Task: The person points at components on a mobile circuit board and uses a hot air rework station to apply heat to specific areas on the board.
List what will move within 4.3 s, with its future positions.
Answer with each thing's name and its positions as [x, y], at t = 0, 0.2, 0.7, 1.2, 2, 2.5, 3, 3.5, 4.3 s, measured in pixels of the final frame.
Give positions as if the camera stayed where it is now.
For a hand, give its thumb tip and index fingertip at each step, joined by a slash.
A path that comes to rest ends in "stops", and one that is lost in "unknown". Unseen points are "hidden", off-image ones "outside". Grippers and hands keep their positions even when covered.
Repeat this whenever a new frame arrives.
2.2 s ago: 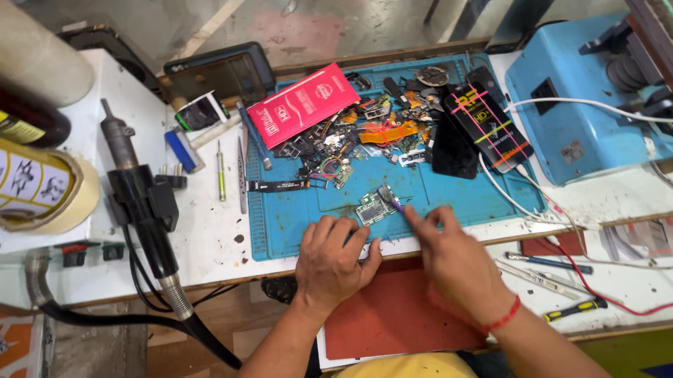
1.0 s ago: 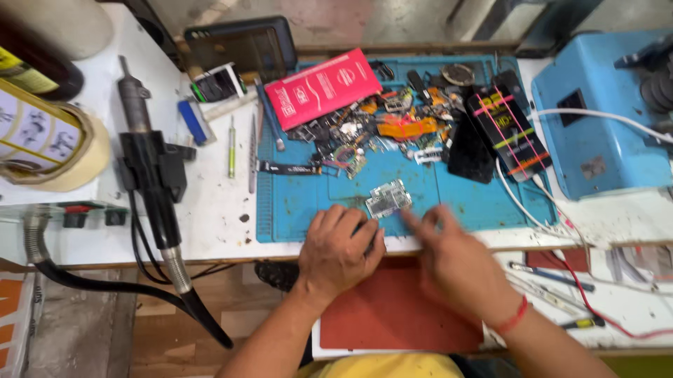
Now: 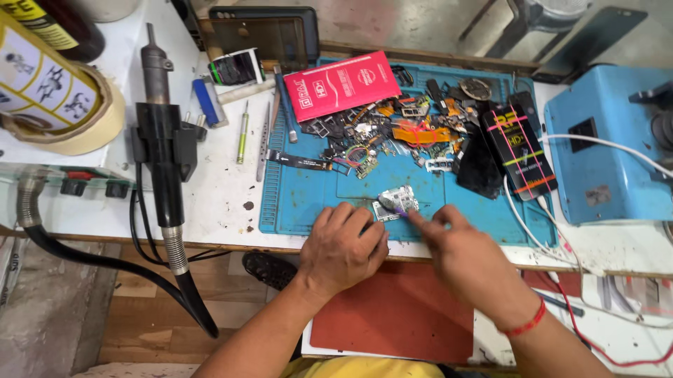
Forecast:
purple toothbrush: [402, 211] [387, 222] [406, 213] [402, 213] [409, 212] [423, 219] [447, 191] stops
left hand: [385, 236]/[375, 235] [385, 240]/[381, 231] [387, 241]/[379, 232] [386, 240]/[380, 233] [387, 241]/[376, 238] [389, 245]/[382, 238] [432, 283]/[422, 277] [437, 286]/[429, 278] [454, 298]/[448, 286]
right hand: [434, 243]/[408, 210] [424, 257]/[394, 219] [437, 246]/[413, 213] [449, 227]/[411, 211] [451, 237]/[420, 210] [429, 235]/[437, 205] [283, 319]/[285, 335] [274, 348]/[274, 352] [285, 349]/[283, 346]

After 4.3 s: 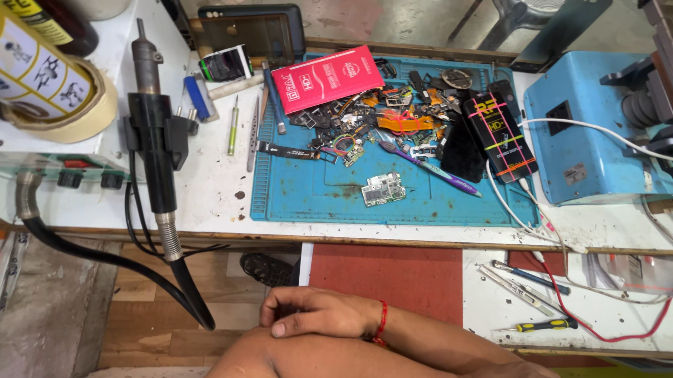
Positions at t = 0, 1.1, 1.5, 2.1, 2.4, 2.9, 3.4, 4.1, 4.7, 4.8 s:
purple toothbrush: [429, 168] [430, 163] [398, 189] [378, 203] [402, 182] [411, 181] [411, 183] [409, 183] [396, 202] [415, 182]
left hand: [443, 274]/[437, 263] [410, 243]/[409, 225] [382, 224]/[374, 205] [381, 223]/[373, 209] [378, 222]/[370, 209] [379, 223]/[373, 210] [381, 228]/[374, 211] [385, 227]/[376, 211] [387, 221]/[376, 206] [386, 225]/[374, 212]
right hand: [280, 327]/[278, 327] [433, 174]/[437, 156] [419, 242]/[402, 207] [408, 241]/[394, 205] [415, 245]/[400, 203] [422, 228]/[411, 194] [423, 230]/[412, 196] [422, 227]/[410, 194] [417, 235]/[403, 201] [428, 235]/[414, 199]

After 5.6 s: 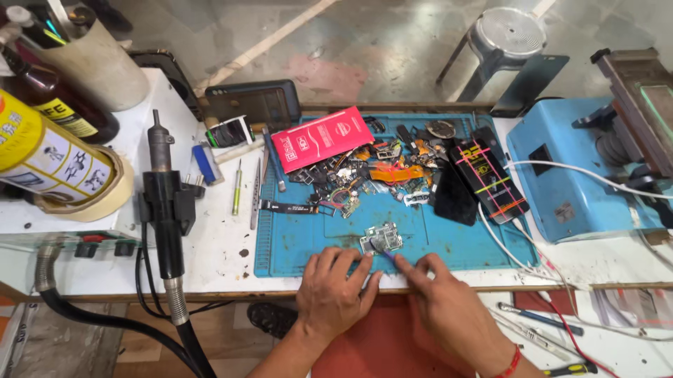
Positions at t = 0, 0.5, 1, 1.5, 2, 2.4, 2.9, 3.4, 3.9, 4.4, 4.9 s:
purple toothbrush: [389, 255] [396, 240] [381, 229] [376, 258] [382, 257] [382, 242] [375, 253] [368, 261] [377, 265] [382, 243] [383, 238]
small phone circuit board: [381, 239] [378, 238] [375, 235] [378, 233] [378, 238] [365, 235] [367, 236] [370, 237] [367, 237] stops
left hand: [378, 271]/[369, 253] [375, 274]/[366, 256] [374, 273]/[363, 259] [371, 267]/[365, 250] [371, 256]/[364, 226] [368, 253]/[349, 230] [355, 272]/[353, 256] stops
right hand: [419, 282]/[398, 246] [415, 290]/[399, 251] [412, 265]/[388, 235] [414, 289]/[391, 248] [416, 297]/[396, 260] [411, 280]/[392, 244] [406, 286]/[387, 252] [399, 291]/[379, 255] [401, 299]/[386, 265] [405, 283]/[383, 250] [410, 276]/[390, 247]

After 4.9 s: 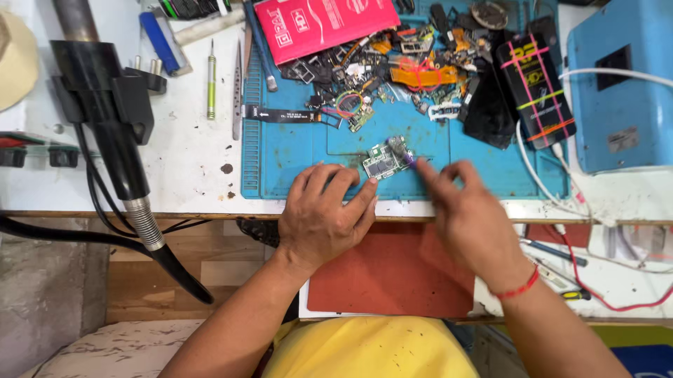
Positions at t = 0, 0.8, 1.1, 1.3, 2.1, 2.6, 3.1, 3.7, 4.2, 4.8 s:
purple toothbrush: [408, 159] [394, 184] [386, 167] [379, 148] [418, 157] [414, 152] [413, 161] [408, 177] [388, 183] [384, 145]
small phone circuit board: [386, 159] [394, 156] [399, 152] [394, 132] [393, 158] [391, 164] [391, 163] [389, 161] [380, 164] [378, 144]
left hand: [373, 197]/[374, 182] [378, 201]/[375, 184] [380, 199]/[377, 179] [367, 174]/[370, 162] [376, 202]/[376, 187] [376, 202]/[375, 188] [376, 203]/[375, 189] [376, 206]/[374, 191] [376, 193]/[363, 154] [368, 188]/[361, 175]
right hand: [434, 205]/[415, 170] [431, 220]/[412, 177] [435, 212]/[401, 163] [417, 168]/[394, 142] [441, 196]/[424, 155] [438, 195]/[425, 154] [436, 206]/[420, 162] [427, 222]/[408, 177] [425, 218]/[397, 182] [414, 180]/[398, 149]

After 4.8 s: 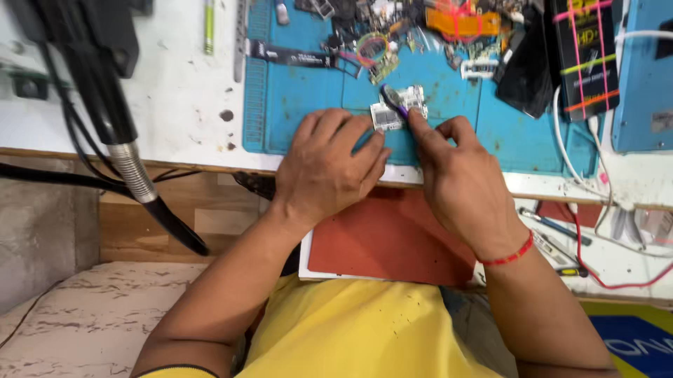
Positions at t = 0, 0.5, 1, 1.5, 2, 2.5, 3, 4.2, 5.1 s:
purple toothbrush: [403, 110] [413, 122] [398, 124] [394, 144] [403, 137] [416, 126] [405, 139] [422, 126] [406, 140]
small phone circuit board: [399, 108] [398, 120] stops
right hand: [430, 153]/[417, 116] [431, 162]/[418, 119] [435, 170]/[406, 129] [430, 195]/[406, 151] [434, 188]/[409, 139] [442, 177]/[422, 130] [433, 191]/[413, 145] [441, 167]/[432, 126] [434, 181]/[409, 141]

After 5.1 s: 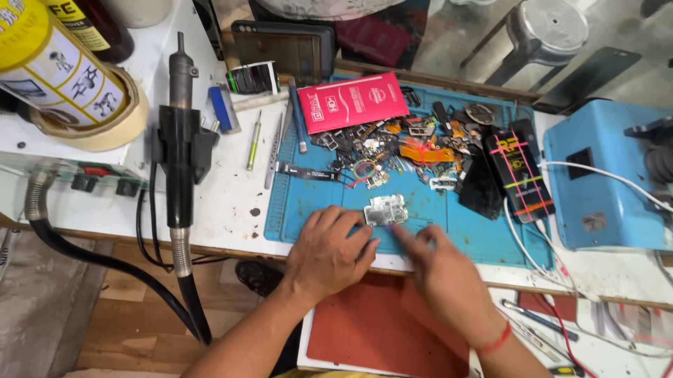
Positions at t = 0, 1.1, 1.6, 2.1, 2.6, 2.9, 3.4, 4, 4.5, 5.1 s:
purple toothbrush: [392, 225] [377, 235] [390, 230] [391, 231] [376, 233] [377, 234] [385, 232] [402, 212] [406, 206] [377, 228]
left hand: [377, 243]/[369, 234] [367, 247]/[367, 232] [367, 250]/[371, 236] stops
right hand: [418, 258]/[395, 225] [411, 273]/[384, 236] [421, 273]/[396, 236] [421, 269]/[395, 230] [403, 275]/[383, 233] [406, 273]/[384, 234] [415, 264]/[388, 225] [432, 249]/[413, 211] [429, 238]/[414, 204] [408, 262]/[384, 229]

